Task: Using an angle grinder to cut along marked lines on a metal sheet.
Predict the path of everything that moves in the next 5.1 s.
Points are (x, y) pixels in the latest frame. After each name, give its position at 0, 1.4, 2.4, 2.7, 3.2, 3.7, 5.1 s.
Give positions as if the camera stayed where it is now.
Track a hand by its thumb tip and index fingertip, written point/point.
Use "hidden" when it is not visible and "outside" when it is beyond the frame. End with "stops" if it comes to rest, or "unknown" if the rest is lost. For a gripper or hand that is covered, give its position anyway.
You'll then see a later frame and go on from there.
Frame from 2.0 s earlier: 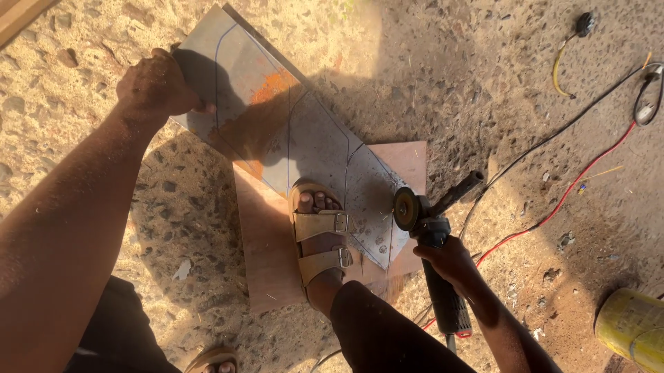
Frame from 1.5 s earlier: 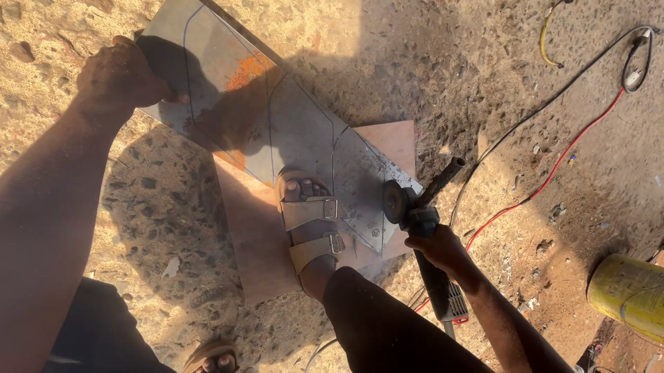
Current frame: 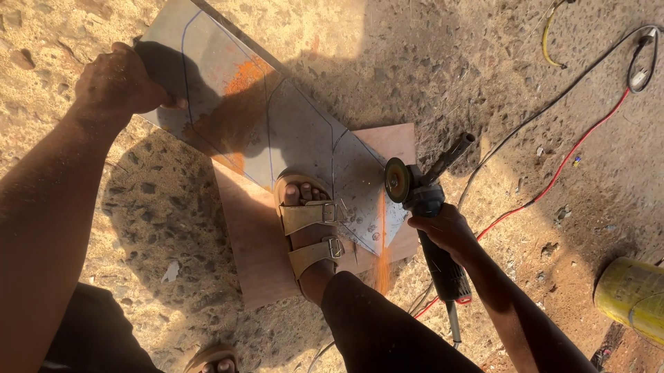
angle grinder: (432, 220) (436, 236) (430, 217) (429, 217) (448, 242) (452, 271) (440, 243)
marked rusty metal sheet: (274, 120) (272, 119) (274, 118) (274, 117) (274, 120) (256, 113) (295, 108)
left hand: (181, 106)/(121, 57) (176, 105)/(115, 50) (179, 104)/(116, 49) (177, 102)/(117, 51) (179, 105)/(118, 54) (100, 89)/(78, 97) (258, 65)/(250, 58)
right hand: (412, 223)/(421, 223) (416, 240)/(426, 238) (409, 219)/(419, 219) (410, 222)/(420, 221) (430, 243)/(436, 244) (440, 264)/(438, 266) (421, 244)/(432, 242)

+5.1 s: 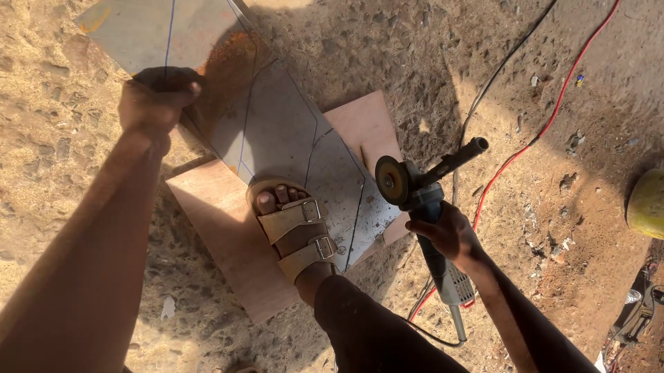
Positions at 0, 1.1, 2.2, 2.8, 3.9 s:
angle grinder: (428, 222) (424, 211) (425, 204) (423, 199) (409, 181)
marked rusty metal sheet: (253, 116) (262, 125) stops
left hand: (194, 87)/(184, 81) (202, 105)/(164, 90) stops
right hand: (410, 227)/(420, 222) (404, 220)/(420, 205) (407, 217)/(421, 202) (404, 212)/(420, 197) (391, 196)/(403, 181)

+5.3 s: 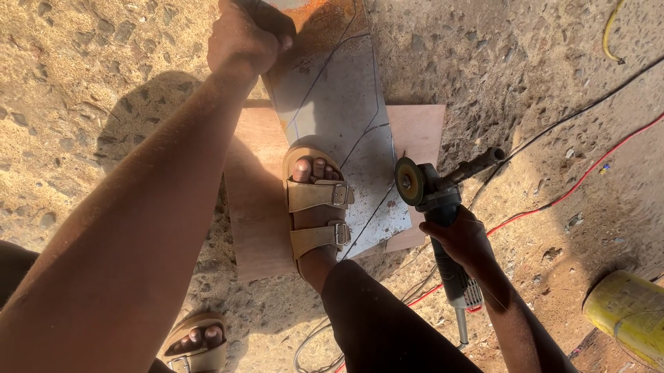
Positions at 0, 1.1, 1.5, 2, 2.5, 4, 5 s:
angle grinder: (444, 224) (446, 226) (447, 228) (456, 236) (448, 220) (448, 211) (450, 211)
left hand: (281, 45)/(265, 17) (288, 43)/(251, 15) (291, 43)/(248, 17) (288, 42)/(244, 15) (290, 38)/(246, 13) (292, 40)/(242, 13) (295, 43)/(243, 15)
right hand: (422, 229)/(438, 219) (426, 231)/(437, 223) (427, 233)/(441, 225) (435, 241)/(445, 234) (426, 226)/(441, 217) (427, 216)/(437, 210) (428, 217)/(444, 210)

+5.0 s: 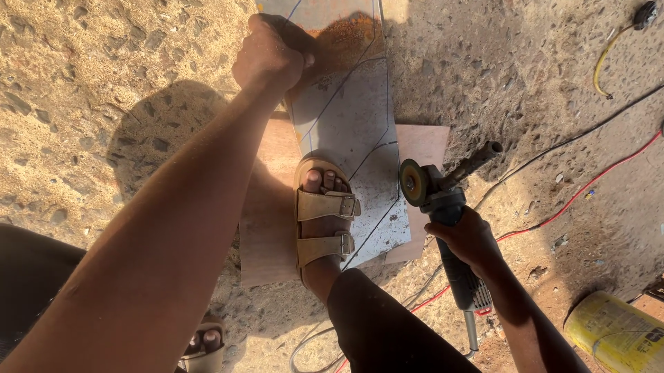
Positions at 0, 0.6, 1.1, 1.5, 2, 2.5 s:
angle grinder: (449, 226) (447, 221) (447, 212) (448, 209) (447, 213) (451, 242)
right hand: (428, 230)/(443, 225) (426, 225)/(440, 217) (425, 214)/(432, 209) (425, 211)/(436, 208) (427, 217)/(437, 215) (431, 244)/(440, 240)

